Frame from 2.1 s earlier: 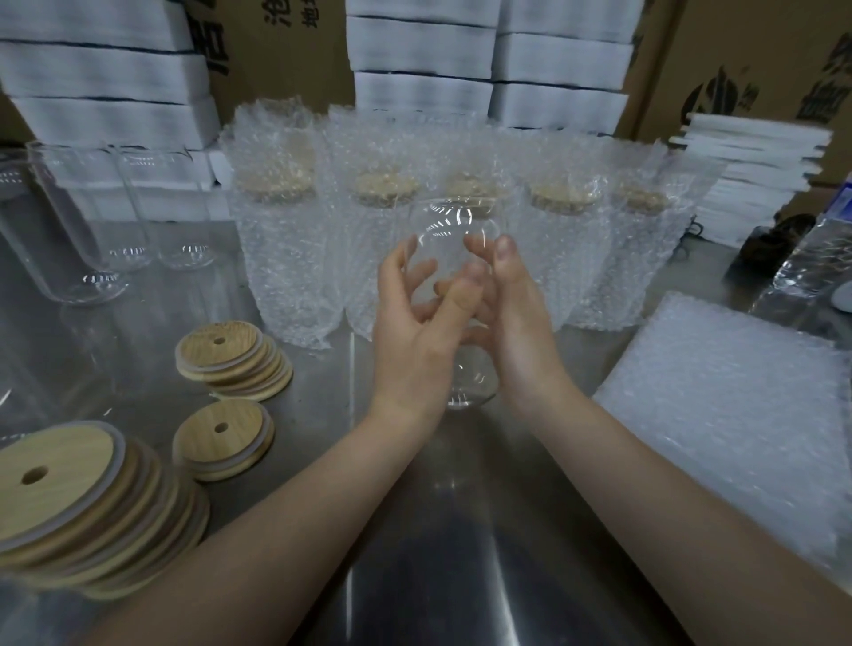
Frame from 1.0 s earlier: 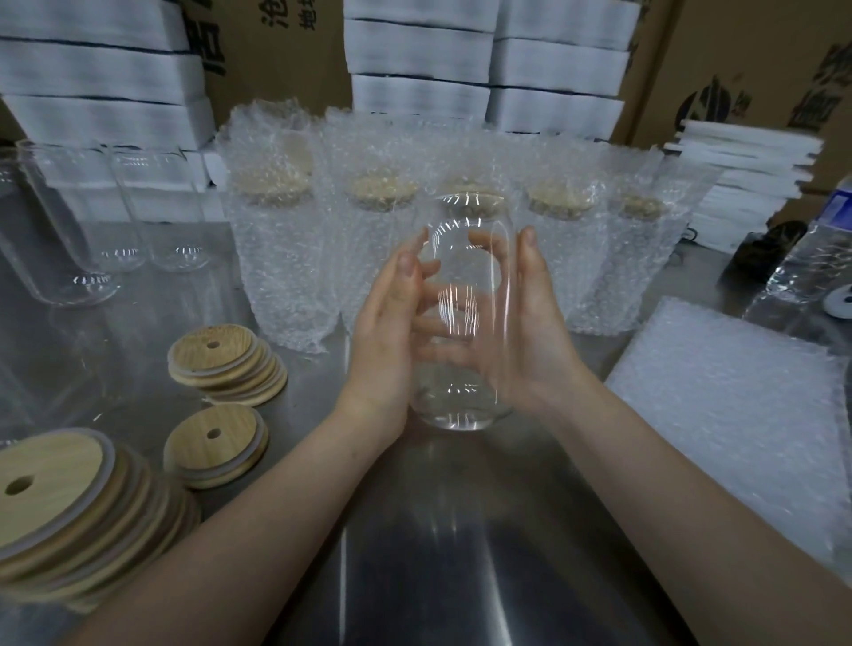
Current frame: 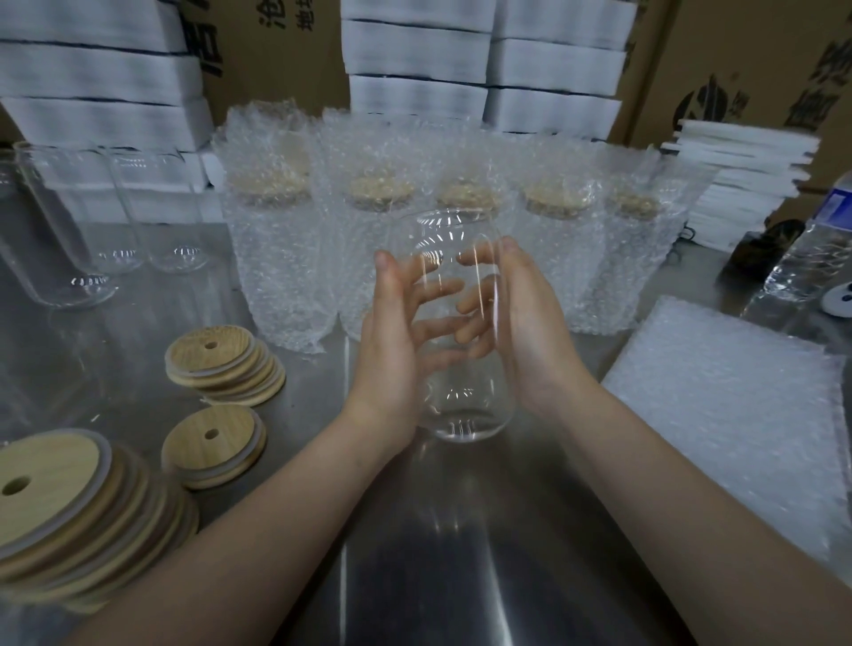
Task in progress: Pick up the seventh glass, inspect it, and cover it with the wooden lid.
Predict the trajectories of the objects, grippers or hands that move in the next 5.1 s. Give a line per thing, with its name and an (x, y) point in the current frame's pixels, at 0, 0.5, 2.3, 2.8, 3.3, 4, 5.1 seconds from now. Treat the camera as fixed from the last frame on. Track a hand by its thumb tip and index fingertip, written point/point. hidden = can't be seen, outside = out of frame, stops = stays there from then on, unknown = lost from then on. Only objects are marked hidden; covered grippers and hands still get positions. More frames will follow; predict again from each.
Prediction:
clear drinking glass: (461, 326) (460, 323) hidden hidden (461, 335) (430, 314) (409, 314)
round wooden lid: (213, 440) (213, 440) hidden hidden (233, 465) stops
right hand: (502, 241)/(453, 261) (510, 230)/(438, 248) unknown

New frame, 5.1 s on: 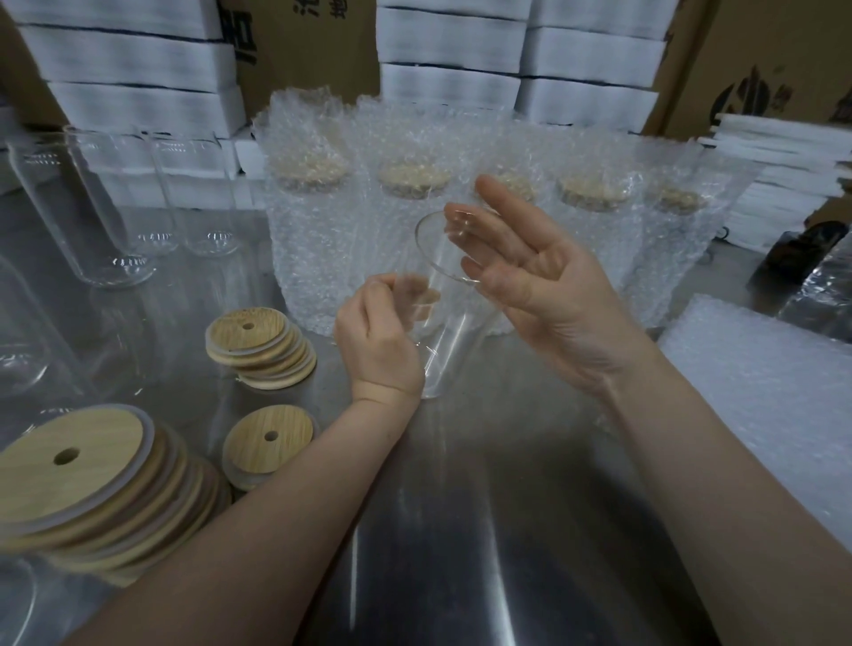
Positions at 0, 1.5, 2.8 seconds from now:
clear drinking glass: (445, 301) (433, 289) (395, 310)
left hand: (379, 286)/(427, 286) (367, 269)/(417, 263) (341, 278)/(396, 305)
right hand: (462, 284)/(474, 189) (489, 242)/(477, 225) (458, 283)/(436, 259)

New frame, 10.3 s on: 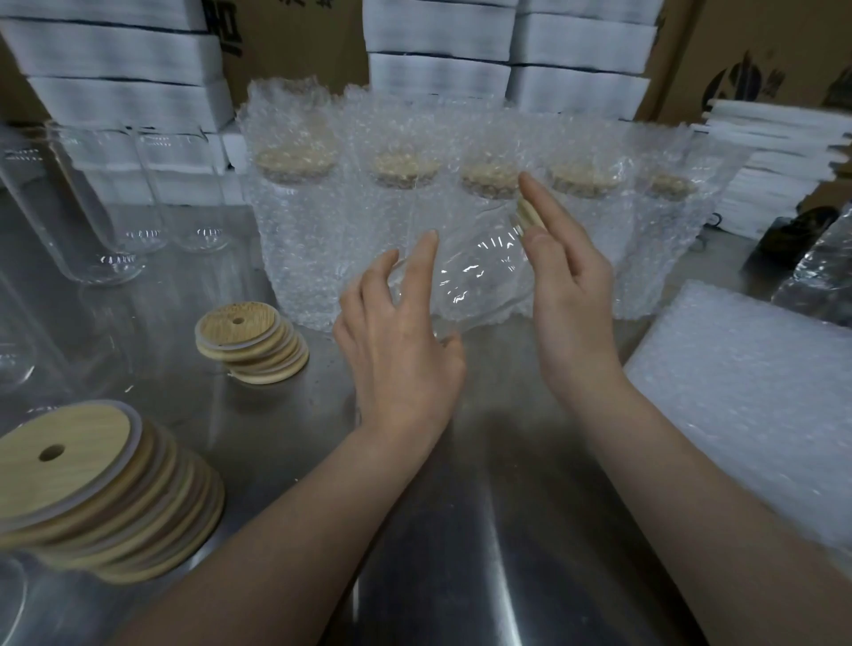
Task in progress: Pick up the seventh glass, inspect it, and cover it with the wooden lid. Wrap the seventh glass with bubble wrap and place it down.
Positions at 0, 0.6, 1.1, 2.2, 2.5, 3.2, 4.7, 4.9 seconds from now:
clear drinking glass: (469, 272) (464, 272) (429, 274) (396, 282) (393, 287) (393, 287) (394, 261) (454, 219)
round wooden lid: (531, 218) (519, 227) (453, 203) (396, 198) (394, 201) (394, 201) (410, 174) (569, 134)
bubble wrap bag: (748, 386) (748, 386) (679, 378) (674, 360) (613, 349) (560, 349) (567, 327) (514, 354)
left hand: (448, 338)/(422, 233) (442, 344)/(425, 236) (473, 317)/(381, 250) (473, 293)/(427, 200) (591, 365)/(534, 286) (523, 334)/(486, 343) (481, 364)/(497, 334) (473, 307)/(495, 348)
right hand: (528, 230)/(523, 173) (512, 240)/(503, 187) (610, 250)/(595, 261) (661, 237)/(631, 236) (588, 244)/(586, 222) (485, 264)/(489, 271) (352, 248)/(417, 150) (480, 185)/(561, 131)

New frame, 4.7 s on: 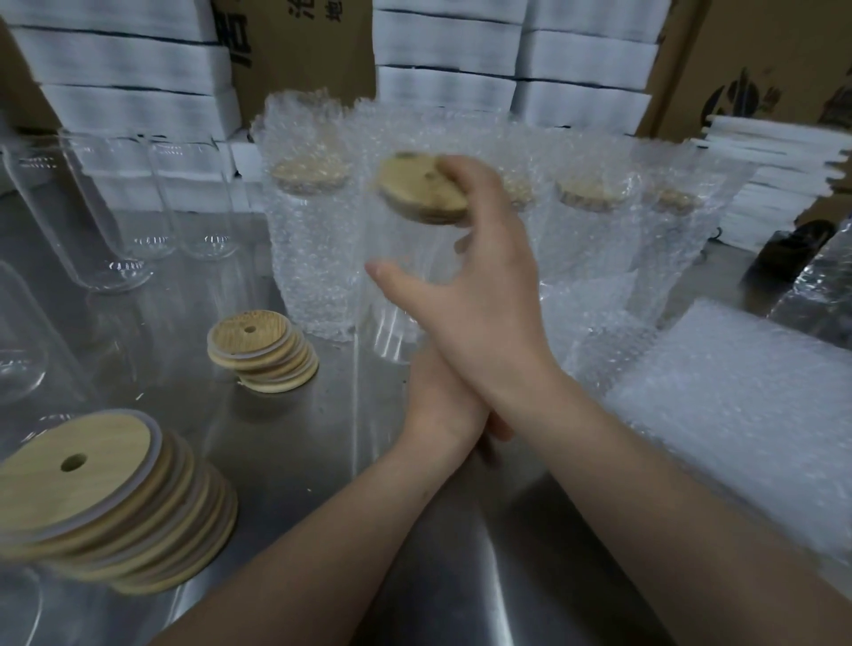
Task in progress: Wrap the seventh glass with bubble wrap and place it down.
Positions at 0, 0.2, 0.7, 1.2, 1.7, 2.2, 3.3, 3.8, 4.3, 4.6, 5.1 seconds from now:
clear drinking glass: (410, 273) (472, 233) (568, 246) (586, 239) (563, 248) (575, 248) (513, 275) (549, 259) (502, 299) (492, 304) (484, 309)
round wooden lid: (426, 188) (587, 153) (669, 156) (686, 161) (672, 189) (663, 162) (545, 201) (617, 172) (527, 225) (513, 227) (492, 227)
bubble wrap bag: (579, 340) (528, 365) (540, 344) (545, 344) (549, 342) (541, 342) (493, 321) (514, 308) (486, 312) (488, 300) (489, 290)
left hand: (490, 375)/(507, 345) (484, 318)/(505, 359) (460, 300)/(484, 323) (477, 332)/(449, 282) (536, 352)/(447, 262) (476, 326)/(447, 279) (540, 318)/(432, 222) (557, 355)/(470, 260) (540, 320)/(463, 260) (543, 312)/(466, 242) (524, 360)/(456, 254)
right hand: (369, 259)/(433, 164) (502, 202)/(577, 149) (584, 202)/(666, 153) (592, 195)/(692, 165) (587, 196)/(675, 194) (572, 207)/(675, 162) (494, 266)/(553, 195) (545, 222)/(626, 164) (483, 270)/(539, 228) (515, 239)/(527, 207) (612, 224)/(603, 166)

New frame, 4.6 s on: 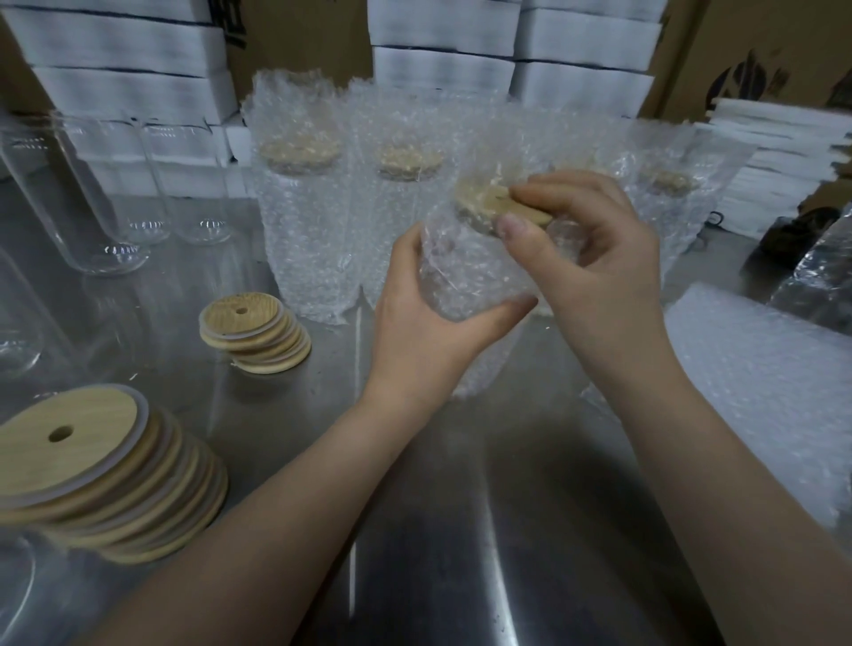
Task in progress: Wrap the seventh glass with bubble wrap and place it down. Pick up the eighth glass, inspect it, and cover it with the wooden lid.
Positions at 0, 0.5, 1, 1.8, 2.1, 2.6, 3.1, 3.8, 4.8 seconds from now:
clear drinking glass: (479, 284) (473, 291) (471, 293) (477, 294) (476, 297) (485, 284) (591, 266) (577, 277) (577, 277)
round wooden lid: (502, 206) (482, 208) (481, 209) (487, 212) (490, 212) (509, 195) (621, 188) (604, 199) (604, 199)
bubble wrap bag: (475, 280) (477, 270) (475, 266) (478, 275) (477, 280) (485, 267) (594, 248) (584, 251) (584, 251)
left hand: (531, 292)/(456, 223) (513, 341)/(447, 236) (491, 353)/(458, 248) (436, 189)/(466, 163) (428, 224)/(434, 212) (445, 190)/(458, 207) (504, 271)/(490, 290) (521, 356)/(501, 371) (516, 354)/(499, 372)
right hand: (502, 217)/(515, 185) (601, 203)/(593, 144) (530, 220)/(516, 206) (558, 223)/(559, 196) (557, 239)/(558, 225) (438, 272)/(539, 198) (553, 231)/(658, 194) (539, 217)/(689, 149) unknown

